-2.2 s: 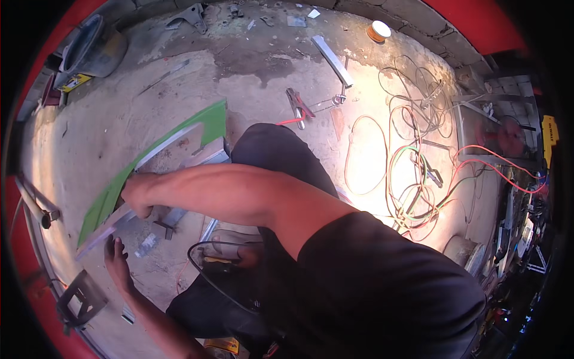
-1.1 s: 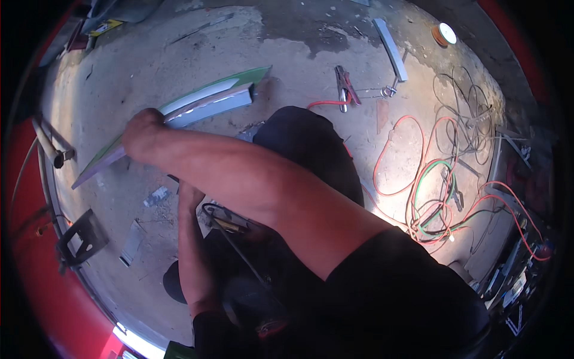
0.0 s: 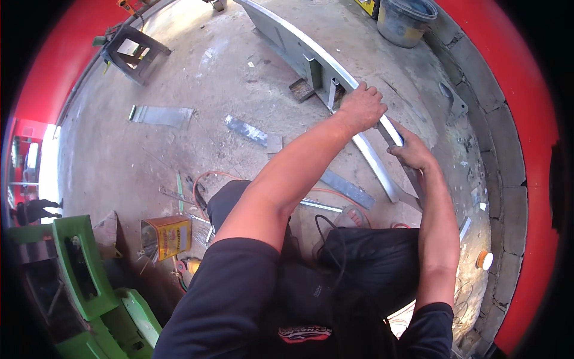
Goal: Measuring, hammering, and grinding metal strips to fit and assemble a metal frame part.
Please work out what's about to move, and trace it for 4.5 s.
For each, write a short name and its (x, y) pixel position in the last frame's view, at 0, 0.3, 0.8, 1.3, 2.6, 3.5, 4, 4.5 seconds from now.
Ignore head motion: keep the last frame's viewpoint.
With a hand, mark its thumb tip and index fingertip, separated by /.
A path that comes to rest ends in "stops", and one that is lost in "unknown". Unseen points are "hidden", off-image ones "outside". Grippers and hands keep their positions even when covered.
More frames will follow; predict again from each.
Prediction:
green and silver metal door panel: (330, 85) (336, 93) (350, 111) (367, 138) (359, 140) (309, 103) (324, 123) (325, 129)
steel try square: hidden hidden hidden (362, 268) (378, 280) (358, 146) (241, 53) (241, 58)
left hand: (374, 118)/(376, 107) (385, 130)/(386, 120) (375, 129)/(377, 111) (357, 131)/(360, 113) (358, 146)/(363, 129) (366, 152)/(361, 141) (251, 54)/(249, 50) (248, 56)/(243, 56)
right hand: (391, 150)/(387, 115) (404, 161)/(400, 127) (459, 207)/(465, 198) (365, 286)/(367, 283) (373, 283)/(377, 285) (380, 181)/(391, 164) (372, 206)/(383, 186) (371, 208)/(385, 187)

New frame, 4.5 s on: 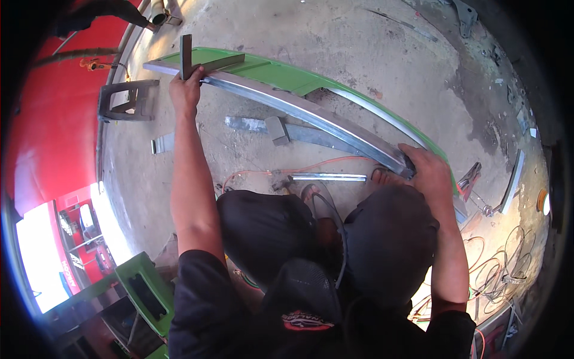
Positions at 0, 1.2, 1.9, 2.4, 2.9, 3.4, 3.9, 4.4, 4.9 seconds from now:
green and silver metal door panel: (305, 101) (302, 50) (355, 44) (348, 46) (346, 38) (344, 46) (331, 53) (330, 51) (323, 45)
steel try square: (199, 68) hidden (260, 180) (254, 158) stops
left hand: (201, 65)/(199, 66) (249, 218)/(246, 215) (250, 178)/(257, 182) (235, 185)/(238, 183) (301, 246)/(299, 248) (313, 231)/(298, 227) (303, 231)/(297, 225) (307, 235)/(293, 229) (278, 267)/(278, 270)
right hand: (391, 176)/(404, 144) (388, 74)/(391, 51) (429, 64)/(436, 64) (412, 54)/(417, 51) (413, 45)/(419, 45) (406, 55)/(415, 49) (392, 65)/(400, 54) (396, 60)/(405, 59) (394, 57)/(403, 55)

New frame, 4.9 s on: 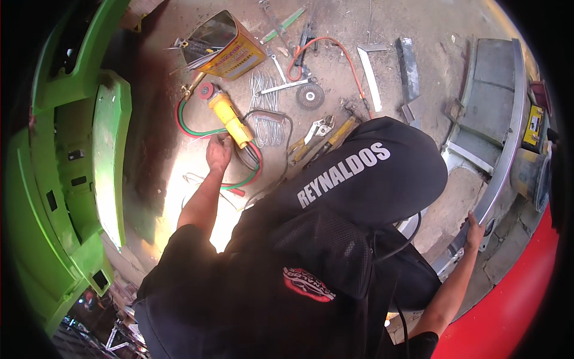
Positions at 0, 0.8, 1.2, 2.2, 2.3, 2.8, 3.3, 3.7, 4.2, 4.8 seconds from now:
green and silver metal door panel: (475, 153) (475, 162) (480, 158) (485, 148) (484, 150) (488, 149) (490, 151) (491, 155) (487, 157) (482, 157)
yellow-handled hammer: (334, 139) hidden hidden (503, 99) (498, 84) (497, 138) (490, 153) (489, 158) (472, 168) (429, 166)
left hand: (230, 136)/(224, 137) (327, 137)/(327, 128) (330, 147)/(330, 138) (500, 96)/(496, 96) (500, 89)/(495, 86) (491, 125)/(487, 124) (486, 148)/(480, 147) (485, 148)/(480, 151) (468, 164)/(463, 169) (431, 157)/(421, 161)
right hand: (470, 210)/(470, 214) (466, 210)/(468, 210) (471, 204)/(473, 200) (468, 200)/(480, 198) (467, 200)/(478, 199) (468, 201)/(478, 200) (468, 199)/(479, 198) stops

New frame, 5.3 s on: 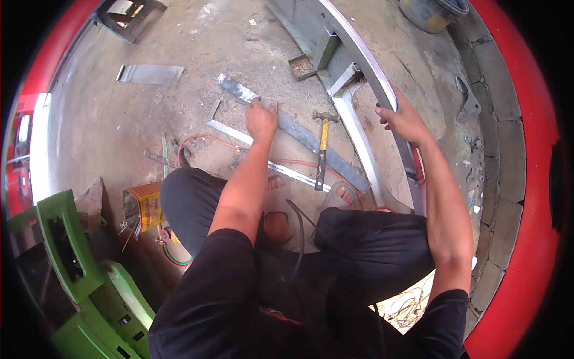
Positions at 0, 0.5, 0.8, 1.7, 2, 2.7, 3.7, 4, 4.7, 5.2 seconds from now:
green and silver metal door panel: (350, 76) (341, 68) (330, 66) (345, 97) (345, 98) (346, 93) (348, 95) (349, 94) (348, 88) (323, 69)
steel try square: (224, 127) (218, 132) (215, 130) (336, 43) (340, 42) (353, 45) (357, 44) (357, 44) (347, 31) outside
left hand: (277, 104)/(262, 101) (220, 123)/(207, 131) (210, 118)/(210, 122) (319, 43)/(315, 37) (322, 42)/(319, 35) (333, 39)/(326, 33) (335, 39)/(329, 33) (334, 39)/(329, 33) (325, 26)/(321, 19) outside
right hand: (378, 110)/(385, 80) (362, 123)/(368, 89) (342, 121)/(354, 100) (326, 123)/(343, 97) (326, 122)/(339, 101) (336, 118)/(342, 103) (338, 119)/(340, 104) (338, 119)/(340, 104) (340, 121)/(341, 102) (341, 139)/(347, 112)

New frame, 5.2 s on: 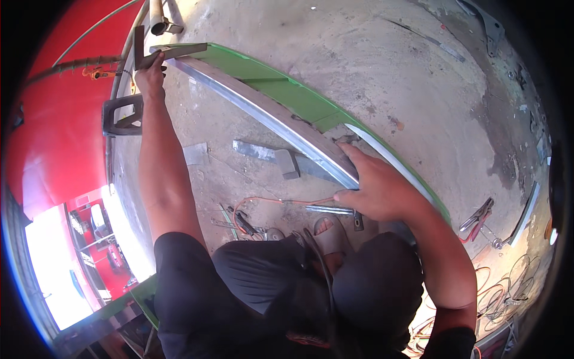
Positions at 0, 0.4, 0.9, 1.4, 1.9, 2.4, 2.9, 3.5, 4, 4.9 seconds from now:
green and silver metal door panel: (291, 117) (292, 109) (290, 108) (279, 104) (281, 101) (280, 101) (280, 102) (279, 102) (284, 94) (260, 108)
steel try square: (154, 56) (167, 44) (170, 44) (152, 41) (160, 32) (160, 33) (161, 34) (158, 33) (154, 94) (256, 207)
left hand: (163, 51)/(161, 50) (169, 39)/(166, 43) (168, 41)/(165, 44) (156, 38)/(153, 41) (160, 31)/(158, 38) unknown
right hand: (344, 192)/(348, 144) (354, 195)/(356, 145) (355, 194)/(356, 142) (361, 194)/(361, 146) (366, 195)/(366, 144) (370, 199)/(366, 142) (373, 202)/(367, 149) (373, 200)/(368, 147) (367, 194)/(368, 149) (345, 185)/(351, 168)

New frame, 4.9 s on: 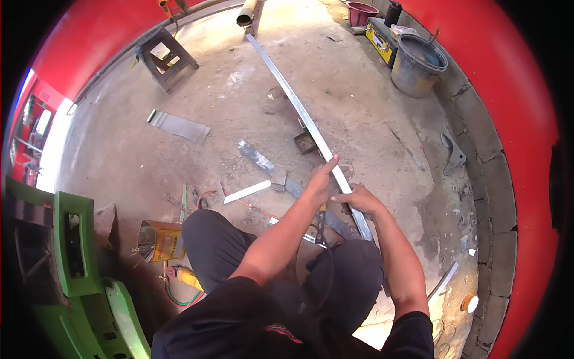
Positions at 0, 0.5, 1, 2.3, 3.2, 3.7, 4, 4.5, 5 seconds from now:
green and silver metal door panel: (309, 126) (306, 134) (308, 134) (309, 138) (319, 149) (327, 158) (332, 164) (337, 173) (336, 175)
steel try square: (240, 193) (240, 193) (240, 193) (240, 193) (241, 193) (212, 87) (321, 119) (323, 127) (325, 129)
left hand: (338, 154)/(345, 161) (339, 168)/(339, 173) (342, 169)/(341, 171) (337, 168)/(339, 170) (244, 203)/(233, 192) (219, 114)/(209, 101) (305, 115)/(315, 108) (315, 112)/(315, 112) (317, 112)/(317, 111)
right hand: (334, 198)/(337, 193) (337, 215)/(335, 206) (339, 215)/(338, 207) (333, 215)/(332, 202) (332, 209)/(338, 194) (326, 208)/(334, 191) stops

